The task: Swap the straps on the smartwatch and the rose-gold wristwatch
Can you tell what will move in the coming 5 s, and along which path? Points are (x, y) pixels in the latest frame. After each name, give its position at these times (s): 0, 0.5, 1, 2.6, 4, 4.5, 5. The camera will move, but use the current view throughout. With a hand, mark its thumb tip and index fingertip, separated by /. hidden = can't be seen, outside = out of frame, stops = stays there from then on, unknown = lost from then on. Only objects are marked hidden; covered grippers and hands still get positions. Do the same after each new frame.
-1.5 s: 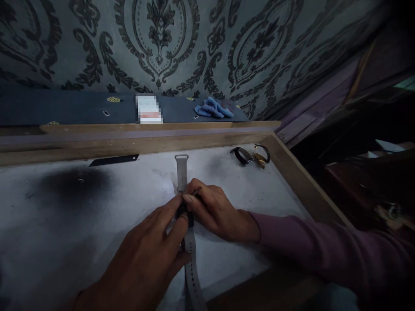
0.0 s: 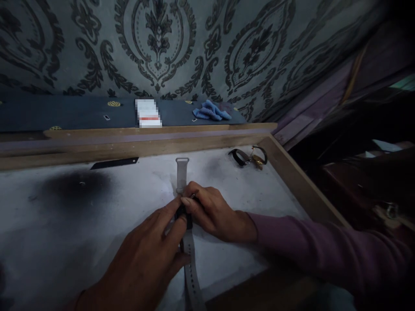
smartwatch with grey strap: (184, 218) (184, 220) (186, 223) (190, 229) (193, 275) (191, 273) (188, 248)
small thin metal tool: (192, 197) (191, 204) (178, 230) stops
left hand: (177, 246)/(188, 220) (179, 249)/(190, 223) (172, 208)/(175, 198) (197, 218)/(166, 230) (204, 255)/(167, 279) (202, 261)/(165, 286) (186, 225)/(176, 238)
right hand: (184, 201)/(188, 209) (181, 206)/(187, 217) (180, 207)/(186, 214) (173, 248)/(178, 235) (182, 304)/(194, 272) (182, 290)/(192, 263) (180, 283)/(189, 253)

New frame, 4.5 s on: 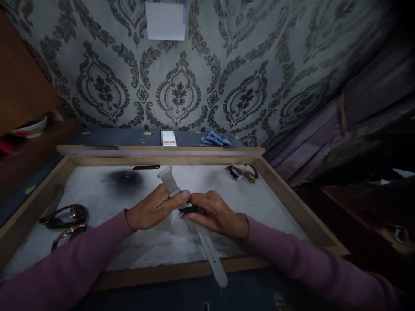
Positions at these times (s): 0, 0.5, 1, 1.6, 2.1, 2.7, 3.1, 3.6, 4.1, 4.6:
smartwatch with grey strap: (187, 208) (186, 200) (179, 188) (191, 195) (186, 210) stops
left hand: (190, 192)/(174, 205) (185, 182)/(181, 196) (174, 165)/(171, 179) (181, 216)/(189, 213) (185, 233)/(184, 226) (188, 241)/(191, 204) (186, 242)/(192, 193) (186, 241)/(190, 193) (189, 243)/(191, 190) (188, 238)/(191, 192)
right hand: (182, 218)/(189, 217) (181, 210)/(188, 212) (190, 191)/(189, 194) (192, 182)/(198, 192) (179, 199)/(187, 205) (184, 185)/(194, 192) (182, 184)/(190, 191) (196, 183)/(194, 180) (195, 185)/(192, 189) (197, 190)/(198, 197)

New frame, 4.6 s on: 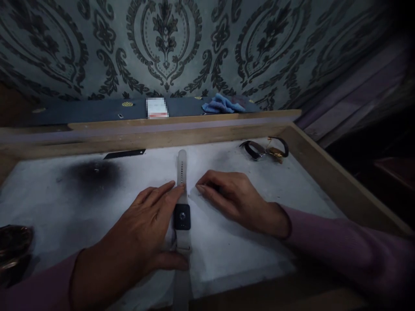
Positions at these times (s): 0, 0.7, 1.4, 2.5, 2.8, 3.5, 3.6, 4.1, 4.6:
small thin metal tool: hidden (190, 198) (191, 192) (192, 190) stops
left hand: (189, 256)/(189, 189) (194, 260)/(190, 187) (189, 253)/(188, 189) (191, 255)/(189, 189) (189, 255)/(189, 189) (189, 251)/(190, 191) (190, 251)/(191, 191) (188, 262)/(184, 219) (185, 257)/(178, 227)
right hand: (198, 187)/(200, 196) (190, 189)/(197, 196) (185, 194)/(192, 201) (184, 192)/(191, 200) stops

